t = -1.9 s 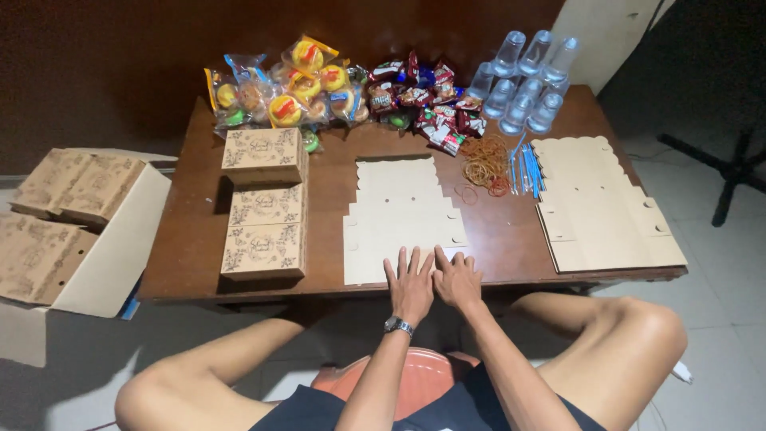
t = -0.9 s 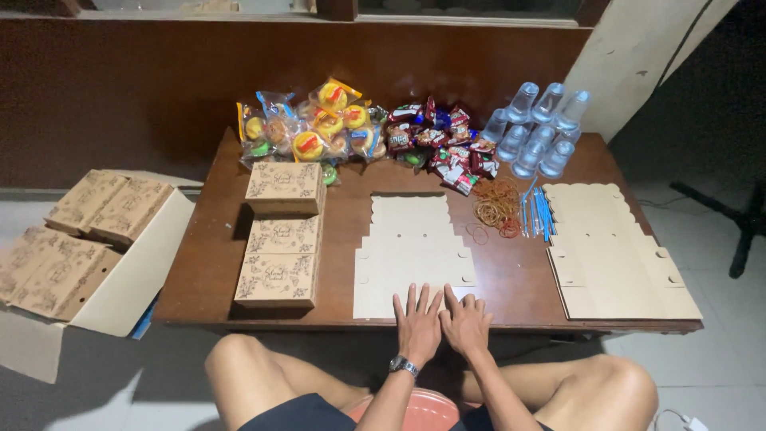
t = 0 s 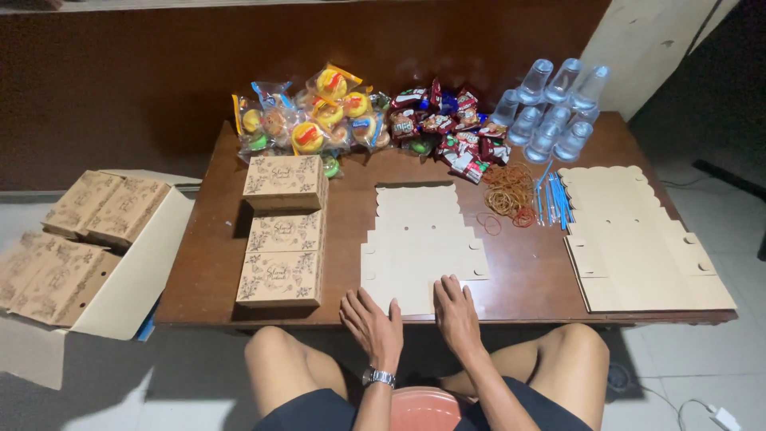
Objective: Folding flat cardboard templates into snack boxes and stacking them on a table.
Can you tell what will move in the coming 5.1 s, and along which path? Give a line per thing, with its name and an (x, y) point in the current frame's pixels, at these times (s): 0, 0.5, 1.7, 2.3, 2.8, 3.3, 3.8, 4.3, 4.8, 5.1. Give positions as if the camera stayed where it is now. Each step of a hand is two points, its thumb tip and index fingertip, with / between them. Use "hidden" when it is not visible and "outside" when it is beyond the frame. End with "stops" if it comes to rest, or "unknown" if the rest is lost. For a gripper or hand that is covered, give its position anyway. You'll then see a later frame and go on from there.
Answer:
left hand: (392, 302)/(360, 289) (390, 309)/(378, 287) (420, 318)/(411, 294) (420, 318)/(412, 288) (417, 339)/(411, 307) (420, 318)/(410, 291) (419, 310)/(411, 287) (405, 308)/(388, 286) (405, 304)/(373, 276) (406, 304)/(384, 270)
right hand: (443, 302)/(437, 283) (415, 300)/(430, 281) (425, 309)/(418, 289) (424, 307)/(419, 283) (424, 307)/(419, 283) (423, 306)/(418, 284) (424, 304)/(419, 284) (415, 300)/(420, 286) stops

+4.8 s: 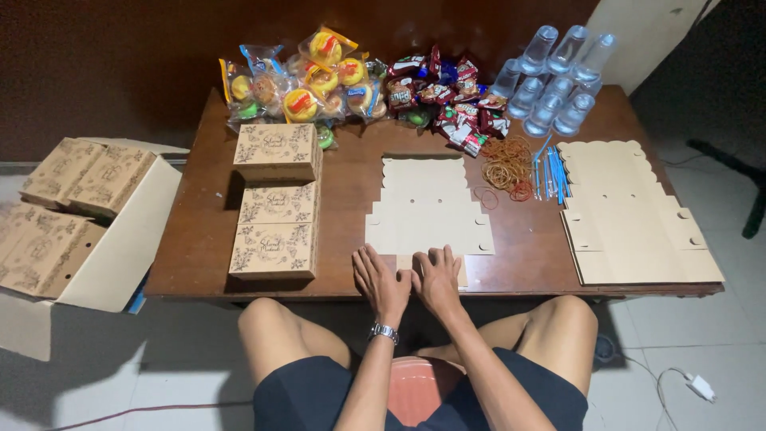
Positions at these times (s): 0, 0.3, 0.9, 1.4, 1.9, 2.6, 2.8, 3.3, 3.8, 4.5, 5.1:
left hand: (400, 275)/(368, 248) (401, 276)/(380, 241) (404, 276)/(397, 235) (408, 275)/(410, 250) (410, 276)/(407, 253) (409, 264)/(403, 228) (399, 249)/(404, 220) (393, 245)/(403, 221) (410, 270)/(404, 237) (408, 278)/(406, 250) (411, 248)/(407, 220)
right hand: (412, 272)/(416, 257) (411, 271)/(417, 257) (412, 272)/(422, 244) (415, 272)/(427, 233) (413, 272)/(420, 249) stops

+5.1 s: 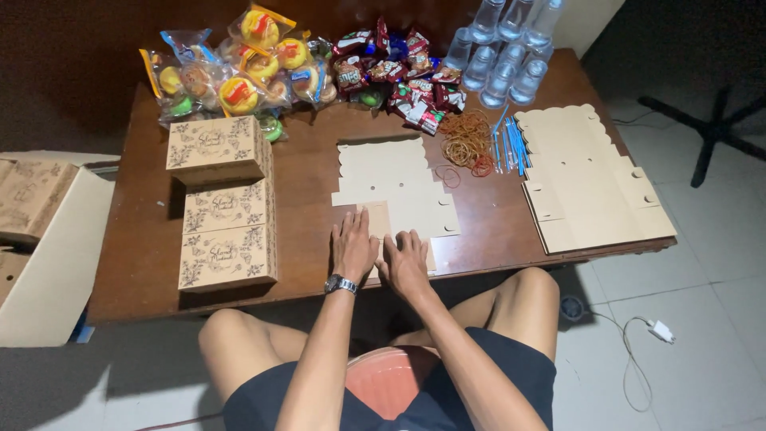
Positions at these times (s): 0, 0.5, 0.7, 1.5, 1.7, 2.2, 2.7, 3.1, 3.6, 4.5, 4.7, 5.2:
left hand: (373, 238)/(366, 209) (385, 241)/(375, 217) (385, 241)/(375, 216) (385, 242)/(375, 217) (385, 242)/(375, 217) (386, 243)/(376, 217) (407, 237)/(389, 216) (412, 245)/(403, 219) stops
right hand: (378, 263)/(386, 238) (389, 258)/(388, 241) (430, 223)/(428, 217) (451, 214)/(443, 213) (450, 212)/(434, 208) (420, 225)/(423, 216) (419, 225)/(422, 200) (411, 224)/(422, 195) (423, 219)/(423, 208) (422, 256)/(425, 237) (419, 249)/(423, 233) (416, 224)/(420, 210)

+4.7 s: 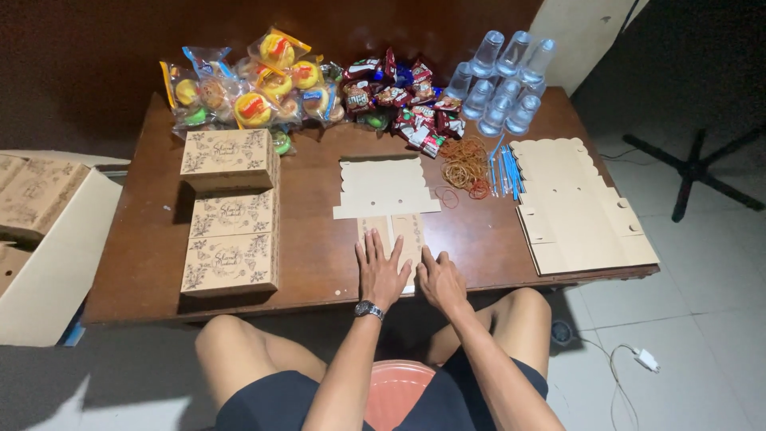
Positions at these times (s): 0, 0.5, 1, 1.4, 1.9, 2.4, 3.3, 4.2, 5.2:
left hand: (412, 260)/(402, 237) (411, 259)/(403, 236) (404, 261)/(400, 236) (387, 266)/(390, 237) (383, 261)/(391, 245) (364, 235)/(342, 215) (380, 236)/(377, 201) (384, 224)/(370, 211) (376, 229)/(366, 212)
right hand: (420, 265)/(423, 250) (417, 242)/(420, 228) (409, 239)/(416, 215) (396, 231)/(410, 213) (391, 232)/(395, 214) (386, 234)/(388, 216) (386, 237)/(386, 212) (379, 236)/(380, 215) (378, 236)/(380, 214)

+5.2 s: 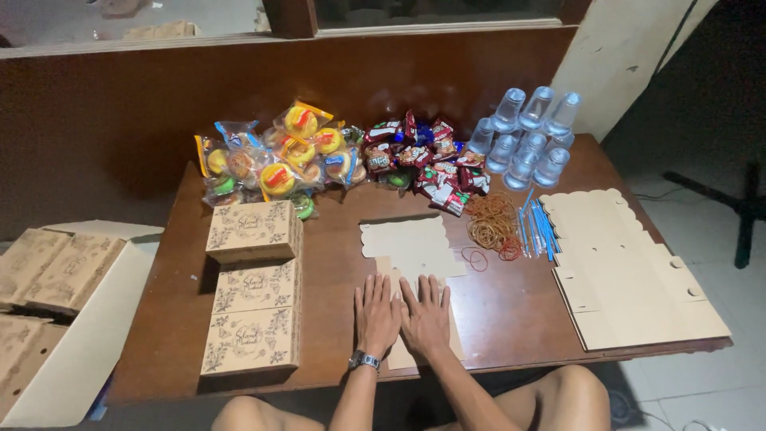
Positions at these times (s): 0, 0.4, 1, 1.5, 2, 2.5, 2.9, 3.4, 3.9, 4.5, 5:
left hand: (398, 296)/(388, 276) (401, 307)/(398, 285) (417, 311)/(399, 283) (422, 321)/(398, 284) (422, 323)/(398, 285) (422, 323)/(399, 286) (421, 322)/(398, 284) (422, 322)/(397, 284) (419, 322)/(397, 283) (418, 320)/(397, 282) (409, 311)/(397, 283)
right hand: (401, 303)/(402, 278) (411, 303)/(408, 282) (455, 271)/(474, 260) (447, 267)/(464, 266) (454, 258)/(438, 265) (436, 272)/(438, 264) (435, 269)/(440, 265) (437, 281)/(443, 275) (436, 296)/(442, 287) (432, 289)/(441, 270) (422, 286)/(426, 263)

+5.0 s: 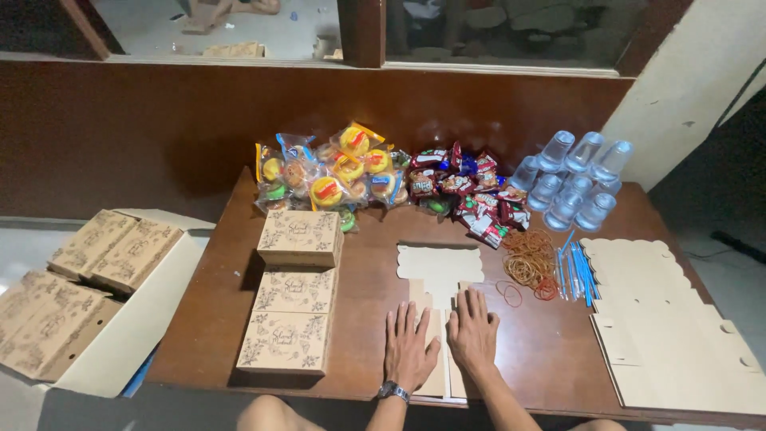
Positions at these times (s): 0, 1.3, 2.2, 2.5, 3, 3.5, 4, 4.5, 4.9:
left hand: (439, 337)/(429, 307) (427, 300)/(423, 277) (437, 281)/(422, 260) (438, 271)/(426, 254) (436, 271)/(426, 253) (439, 294)/(425, 269) (431, 306)/(417, 280) stops
right hand: (454, 314)/(459, 291) (450, 315)/(458, 295) (450, 314)/(458, 294) (450, 314)/(457, 295) (450, 314)/(459, 294) (450, 315)/(459, 295) (456, 307)/(457, 295) (475, 279)/(473, 272) (483, 266)/(481, 263)

